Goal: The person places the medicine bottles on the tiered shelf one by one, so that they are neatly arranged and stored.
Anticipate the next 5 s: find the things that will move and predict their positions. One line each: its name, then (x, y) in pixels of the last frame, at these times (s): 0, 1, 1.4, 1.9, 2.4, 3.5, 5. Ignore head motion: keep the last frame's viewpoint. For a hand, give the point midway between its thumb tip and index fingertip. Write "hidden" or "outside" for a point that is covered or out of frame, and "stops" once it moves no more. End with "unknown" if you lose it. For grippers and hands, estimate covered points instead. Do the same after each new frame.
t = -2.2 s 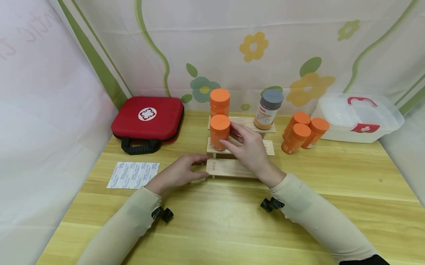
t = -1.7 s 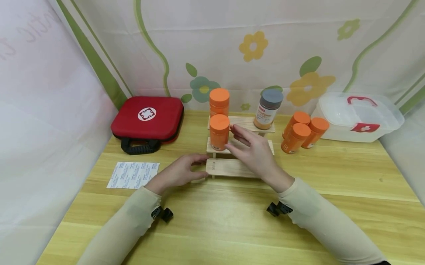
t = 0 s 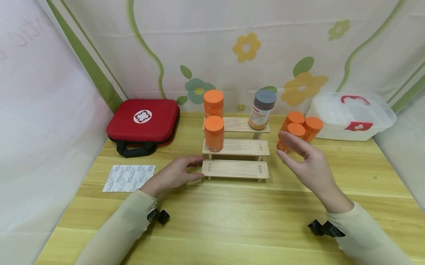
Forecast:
right hand: (281, 145) (309, 138) (305, 134) (300, 130) (300, 130) (308, 131) (309, 129)

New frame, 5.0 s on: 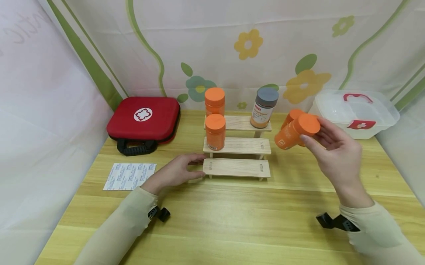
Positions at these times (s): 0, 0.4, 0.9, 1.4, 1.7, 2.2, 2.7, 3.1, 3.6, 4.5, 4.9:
orange medicine bottle: (297, 132) (282, 131) (269, 134) (264, 133) stops
right hand: (311, 128) (295, 128) (280, 129) (274, 128) (273, 128) (270, 132) (270, 135) (284, 135) (303, 135) (327, 134) (329, 130)

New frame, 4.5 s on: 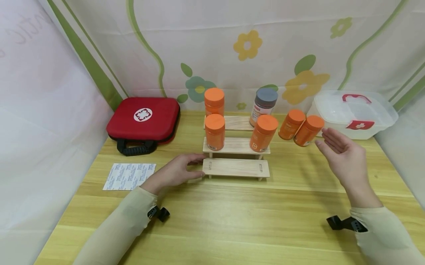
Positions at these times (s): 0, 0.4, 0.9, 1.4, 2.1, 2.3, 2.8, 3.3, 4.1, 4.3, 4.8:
orange medicine bottle: (309, 130) (309, 130) (309, 130) (308, 130) (308, 130) (308, 130) (310, 136) (314, 140) (306, 151) (303, 153) (294, 157)
right hand: (326, 134) (328, 130) (320, 125) (318, 123) (318, 123) (318, 124) (322, 129) (327, 135) (320, 147) (318, 149) (309, 153)

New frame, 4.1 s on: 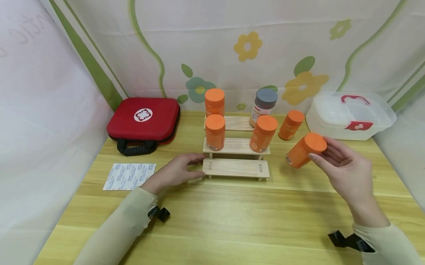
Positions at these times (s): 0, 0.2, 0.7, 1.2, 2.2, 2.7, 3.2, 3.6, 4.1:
orange medicine bottle: (305, 151) (303, 152) (295, 156) (277, 158) (239, 158) (225, 157) (218, 158) stops
right hand: (320, 147) (317, 150) (308, 154) (290, 156) (247, 156) (231, 154) (222, 155) (218, 154) (218, 157)

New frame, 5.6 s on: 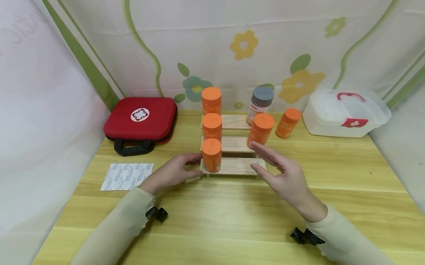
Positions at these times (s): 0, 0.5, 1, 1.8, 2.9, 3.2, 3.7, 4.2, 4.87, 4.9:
orange medicine bottle: (288, 123) (288, 123) (288, 123) (288, 123) (288, 123) (287, 125) (290, 127) (296, 132) (296, 144) (295, 145)
right hand: (254, 159) (283, 151) (298, 135) (302, 121) (296, 115) (296, 116) (299, 119) (304, 126) (307, 141) (307, 142)

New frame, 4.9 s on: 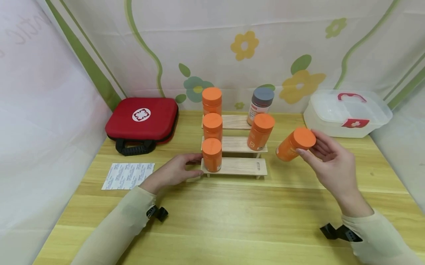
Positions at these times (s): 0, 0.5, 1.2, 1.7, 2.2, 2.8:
orange medicine bottle: (295, 145) (285, 152) (265, 158) (260, 157) stops
right hand: (307, 142) (297, 151) (275, 156) (267, 155) (266, 158) (266, 158)

